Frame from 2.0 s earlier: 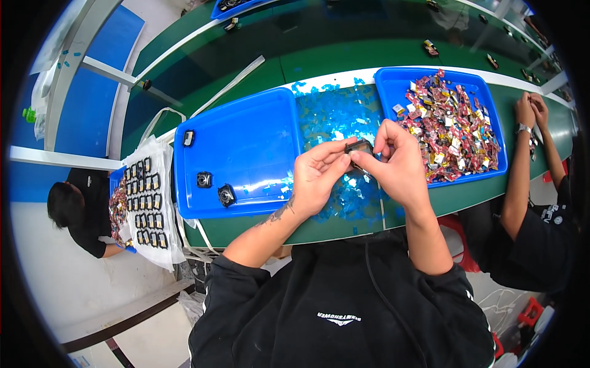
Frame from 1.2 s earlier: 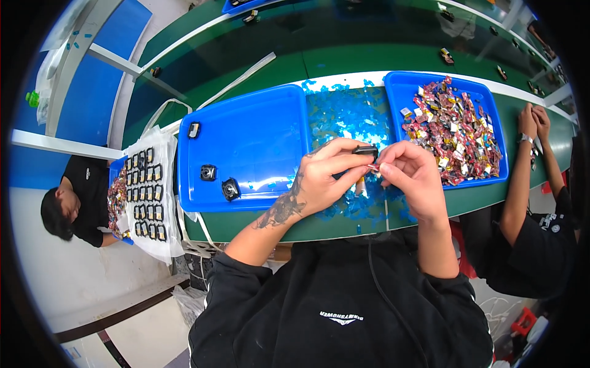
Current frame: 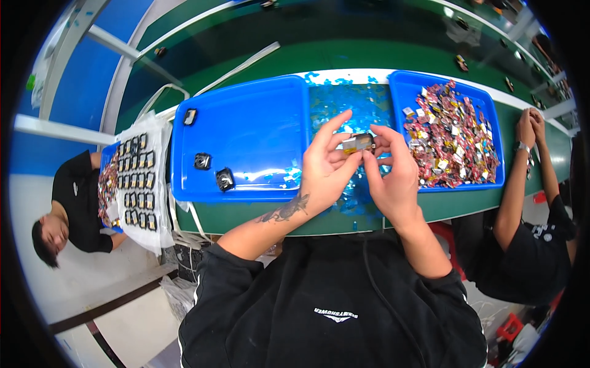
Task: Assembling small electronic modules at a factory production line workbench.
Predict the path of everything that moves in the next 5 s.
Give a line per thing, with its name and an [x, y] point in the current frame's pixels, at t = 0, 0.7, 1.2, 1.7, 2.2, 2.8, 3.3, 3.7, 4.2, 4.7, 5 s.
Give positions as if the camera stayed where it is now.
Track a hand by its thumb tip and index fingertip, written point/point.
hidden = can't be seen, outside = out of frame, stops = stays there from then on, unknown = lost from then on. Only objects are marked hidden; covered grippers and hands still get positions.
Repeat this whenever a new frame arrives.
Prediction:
black square module housing: [360, 143] [366, 55] [383, 55] stops
black square module housing: [225, 179] [235, 172] [384, 126] [369, 125] [356, 125] [373, 137] [342, 132] [349, 143] [344, 127] [358, 146] [355, 133]
red circuit board with battery: hidden hidden hidden hidden hidden hidden [377, 132] [374, 144] hidden hidden hidden
left hand: [362, 156]/[349, 114] [243, 174]/[234, 159] [365, 151]/[375, 122] [364, 130]/[369, 132] [388, 154]/[389, 137] [396, 161]/[393, 156] [367, 150]/[364, 146] [367, 153]/[370, 144] [350, 138]/[348, 108] [367, 132]/[369, 122] [358, 135]/[366, 124]
right hand: [368, 153]/[376, 128] [372, 56]/[377, 44] [374, 137]/[369, 135] [477, 108]/[482, 105] [416, 127]/[419, 123] [408, 146]/[406, 143] [385, 133]/[386, 129] [378, 142]/[376, 133] [372, 139]/[371, 130] [376, 157]/[376, 155] [377, 142]/[379, 137]

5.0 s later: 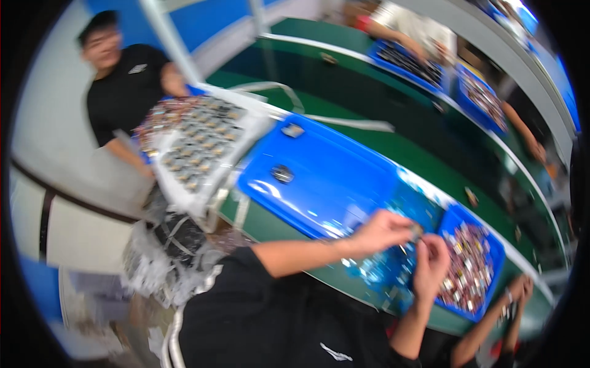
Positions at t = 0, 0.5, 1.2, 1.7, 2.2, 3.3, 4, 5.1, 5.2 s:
black square module housing: [415, 232] [445, 237] [457, 243] [452, 241] [441, 242] [421, 234] [485, 201] stops
black square module housing: [282, 174] [282, 174] [282, 174] [282, 174] [282, 174] [282, 174] [290, 166] [405, 234] [404, 234]
red circuit board with battery: hidden hidden [431, 259] [433, 256] [424, 256] [410, 251] [471, 197] stops
left hand: [412, 233]/[418, 228] [410, 243]/[420, 235] [405, 245]/[415, 234] [405, 253]/[418, 247] [403, 258]/[412, 251] [405, 242]/[418, 225] [288, 169]/[286, 162] [401, 256]/[403, 250] [402, 255]/[402, 250]
right hand: [419, 245]/[422, 242] [419, 246]/[422, 244] [418, 248]/[430, 254] [418, 262]/[419, 259] [409, 260]/[414, 258] [415, 245]/[428, 231] [458, 197]/[461, 193] [413, 246]/[413, 243] [412, 244]/[412, 243]

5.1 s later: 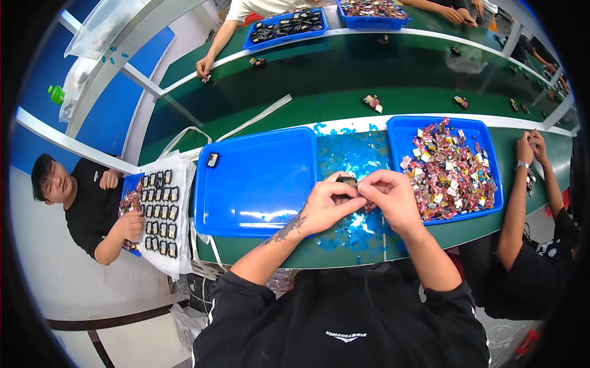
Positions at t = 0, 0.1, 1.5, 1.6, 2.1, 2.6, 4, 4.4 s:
black square module housing: [347, 184] [345, 185] [341, 182] [345, 186] [357, 188] [353, 183] [362, 189] [355, 178]
left hand: [361, 205]/[359, 198] [360, 204]/[359, 199] [354, 196]/[357, 195] [357, 198]/[362, 201] [348, 190]/[355, 173] [340, 180]/[351, 172] [352, 202]/[361, 185] [343, 192]/[339, 159]
right hand: [362, 190]/[362, 187] [361, 189]/[362, 187] [372, 196]/[368, 190] [375, 193]/[367, 176] [369, 193]/[367, 185] [366, 200]/[361, 191] [362, 198]/[371, 199] [355, 205]/[364, 185]

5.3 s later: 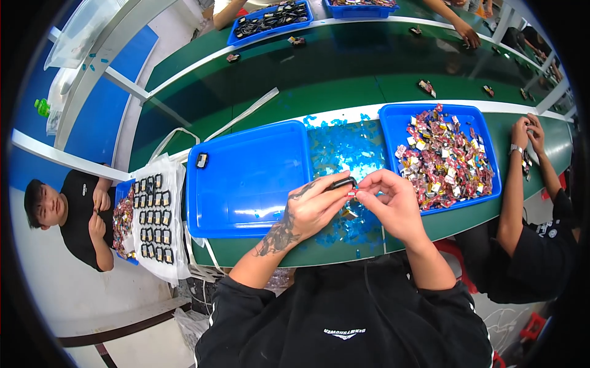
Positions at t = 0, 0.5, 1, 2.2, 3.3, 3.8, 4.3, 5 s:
black square module housing: [342, 183] [330, 185] [334, 191] [334, 188] [370, 90] stops
black square module housing: [202, 160] [202, 160] [202, 160] [202, 160] [218, 164] [302, 150] [352, 149] [346, 181]
red circuit board with battery: [352, 195] [343, 198] [325, 194] [321, 197] [366, 95] stops
red circuit board with battery: hidden hidden hidden hidden hidden hidden [395, 173] [370, 189]
left hand: [347, 196]/[349, 186] [346, 199]/[347, 188] [350, 200]/[351, 197] [354, 195]/[349, 168] [220, 165]/[217, 152] [306, 150]/[304, 141] [373, 176]/[378, 159] [359, 191]/[359, 185]
right hand: [360, 194]/[360, 189] [359, 199]/[360, 194] [363, 199]/[367, 193] [361, 193]/[369, 170] [391, 81]/[394, 79] [418, 145]/[417, 140] [408, 171]/[404, 161] [367, 184]/[368, 190]

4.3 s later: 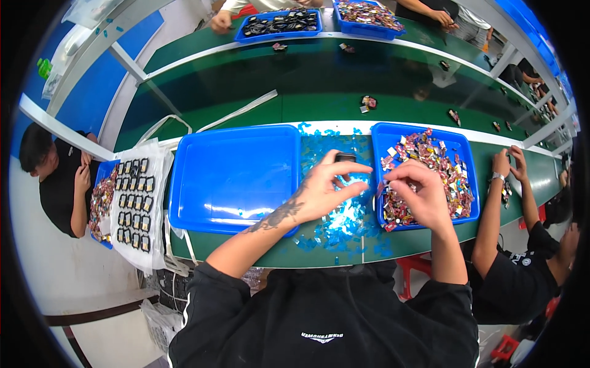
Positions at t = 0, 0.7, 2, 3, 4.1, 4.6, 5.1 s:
black square module housing: [346, 158] [336, 187] [333, 178] [336, 178] [339, 194] [357, 93] [373, 106]
red circuit board with battery: [381, 187] [354, 199] [340, 204] [347, 198] [345, 207] [363, 102] hidden
left hand: [359, 187]/[366, 171] [344, 200]/[345, 194] [334, 192]/[343, 167] [332, 196]/[344, 181] [340, 206]/[343, 180] [290, 303]/[300, 293] unknown
right hand: [393, 185]/[390, 176] [353, 194]/[353, 200] [343, 188]/[343, 184] [353, 202]/[358, 191] [349, 201]/[360, 186] [358, 100]/[364, 91] [375, 104]/[381, 101]

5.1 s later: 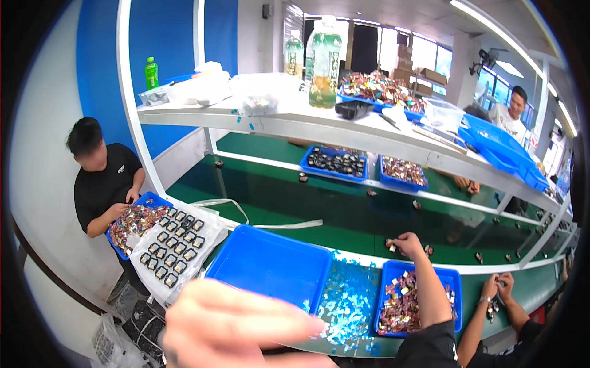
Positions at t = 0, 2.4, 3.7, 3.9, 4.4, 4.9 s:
black square module housing: [391, 244] [422, 247] stops
right hand: [393, 242]/[398, 240] [332, 354]/[328, 345] [361, 353]/[357, 348] [365, 353]/[362, 348] [360, 352]/[357, 346] [358, 350]/[354, 346]

